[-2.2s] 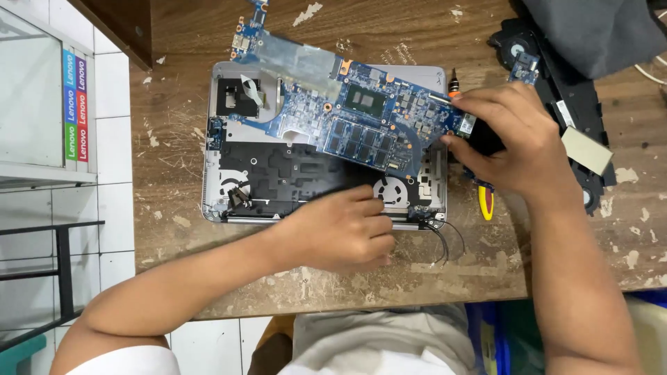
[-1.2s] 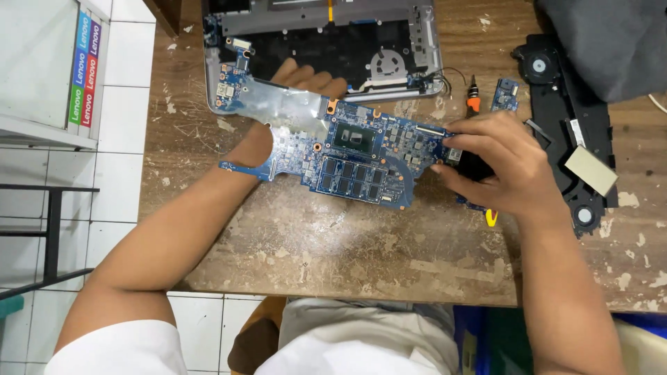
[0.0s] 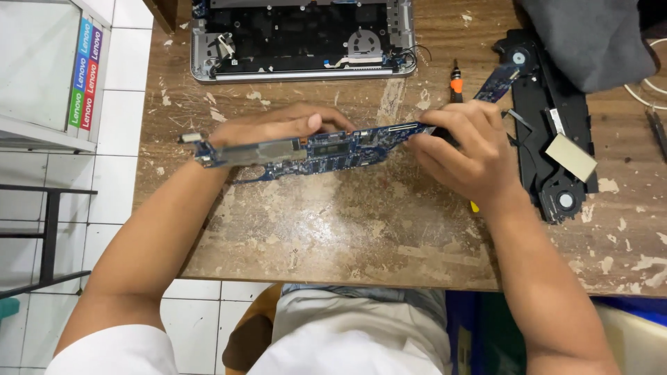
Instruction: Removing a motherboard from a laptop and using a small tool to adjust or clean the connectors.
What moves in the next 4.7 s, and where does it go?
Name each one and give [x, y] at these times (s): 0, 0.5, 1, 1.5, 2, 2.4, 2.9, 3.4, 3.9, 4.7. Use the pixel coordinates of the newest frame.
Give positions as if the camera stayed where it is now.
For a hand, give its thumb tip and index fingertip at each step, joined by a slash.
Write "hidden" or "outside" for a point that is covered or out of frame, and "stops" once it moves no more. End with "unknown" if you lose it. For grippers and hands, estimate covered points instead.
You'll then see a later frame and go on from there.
blue laptop motherboard: [333, 150] [351, 183] [343, 173] [332, 158] [317, 149] [315, 146] [313, 142] [311, 142] [307, 138] [306, 134]
small yellow-handled brush: [474, 204] [474, 204] [474, 204] [474, 204] [472, 165] [482, 147] [429, 141] [425, 165] [422, 150] [414, 150]
left hand: [318, 124]/[355, 131] [358, 202]/[380, 130] [358, 210]/[372, 129] [329, 191]/[365, 139] [313, 192]/[369, 137] [367, 194]/[385, 136] [372, 180]/[378, 138] [372, 179]/[375, 133] [366, 175]/[373, 142] [366, 173]/[370, 136]
right hand: [410, 136]/[418, 141] [411, 131]/[417, 151] [404, 142]/[404, 148] [388, 170]/[394, 159] [474, 130]/[485, 117] [479, 134]/[488, 107] [422, 138]/[416, 129] [411, 164]/[405, 160] [416, 154]/[406, 143] [406, 151]/[403, 148]

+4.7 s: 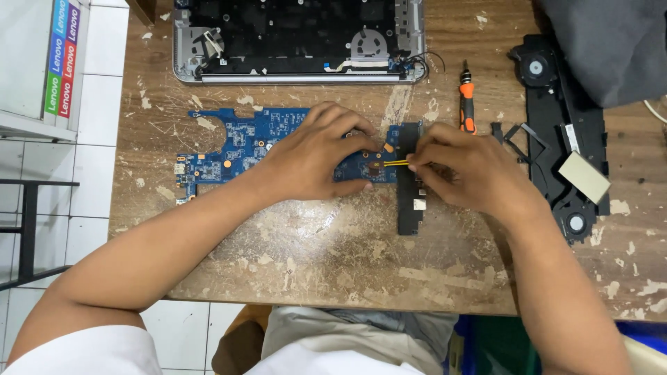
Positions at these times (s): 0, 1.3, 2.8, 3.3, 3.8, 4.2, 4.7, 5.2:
right hand: [415, 168]/[411, 166] [410, 159]/[410, 159] [414, 163]/[424, 165] [402, 164]/[419, 173] [405, 160]/[418, 167] [399, 168]/[412, 170] stops

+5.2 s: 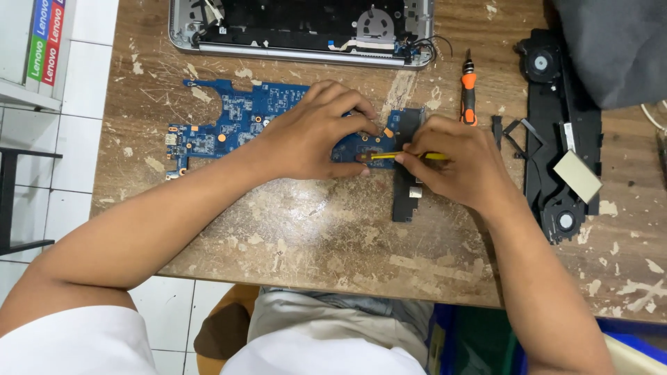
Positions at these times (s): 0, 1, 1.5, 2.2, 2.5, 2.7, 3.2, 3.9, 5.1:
small yellow-handled brush: [411, 155] [416, 153] [417, 148] [416, 155] [424, 160] [414, 159] [410, 158] [417, 162] [412, 156]
right hand: [401, 152]/[412, 155] [406, 152]/[414, 154] [410, 150]/[417, 152] [411, 156]/[420, 159] [416, 163]/[424, 164] [407, 163]/[416, 165] [404, 157]/[414, 160] [409, 161]/[417, 161] [407, 155]/[415, 160]

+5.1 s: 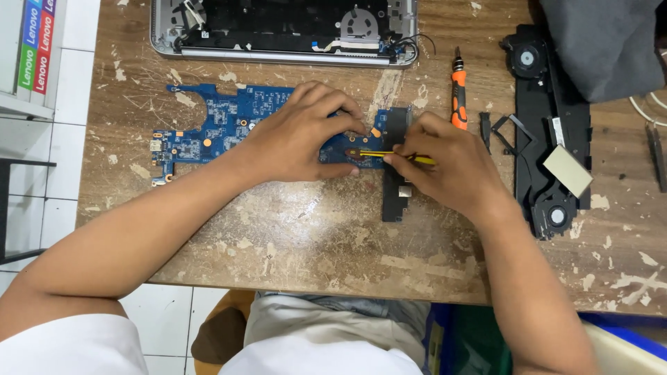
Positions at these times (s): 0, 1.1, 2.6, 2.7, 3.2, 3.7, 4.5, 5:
small yellow-handled brush: [400, 155] [404, 155] [411, 154] [404, 153] [414, 157] [414, 150] [410, 166] [403, 162]
right hand: [395, 155]/[403, 159] [400, 154]/[409, 157] [405, 155]/[414, 155] [395, 152]/[404, 156] [409, 159]/[416, 159] [408, 151]/[416, 152] [404, 168]/[415, 171] [400, 162]/[410, 165]

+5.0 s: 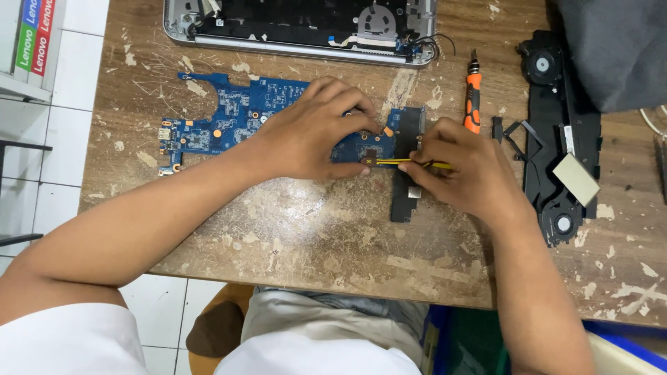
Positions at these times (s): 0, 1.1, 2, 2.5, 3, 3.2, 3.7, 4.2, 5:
small yellow-handled brush: [415, 162] [407, 155] [408, 153] [430, 153] [418, 151] [430, 153] [426, 155] stops
left hand: [362, 169]/[368, 134] [364, 168]/[366, 136] [364, 168]/[369, 135] [365, 169]/[371, 136] [364, 169]/[371, 135] [365, 169]/[370, 135] [364, 167]/[367, 135] [366, 164]/[369, 136] [364, 154]/[369, 136]
right hand: [411, 163]/[421, 166] [400, 154]/[410, 156] [402, 150]/[414, 155] [420, 155]/[433, 155] [407, 154]/[421, 154] [422, 157]/[433, 155] [420, 157]/[428, 153] stops

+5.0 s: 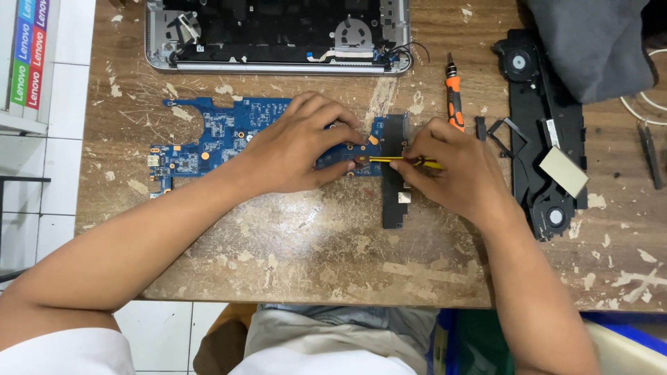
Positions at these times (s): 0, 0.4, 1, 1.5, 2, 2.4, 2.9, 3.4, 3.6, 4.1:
small yellow-handled brush: [407, 160] [411, 162] [415, 159] [414, 160] [405, 163] [397, 155] [398, 155] [397, 152] [402, 165] [401, 165]
left hand: [350, 164]/[354, 146] [345, 155]/[353, 145] [345, 153]/[355, 144] [347, 152]/[354, 145] [347, 148]/[354, 144] [356, 155]/[352, 146] [357, 158]/[352, 146] [356, 161]/[354, 145] [357, 172]/[355, 145] [357, 176]/[355, 145]
right hand: [402, 165]/[411, 161] [403, 167]/[413, 166] [407, 164]/[412, 158] [407, 165]/[410, 156] [399, 166]/[411, 168] [390, 153]/[400, 164] [393, 154]/[403, 163] [393, 153]/[403, 159] [396, 164]/[405, 167] [395, 165]/[403, 168]

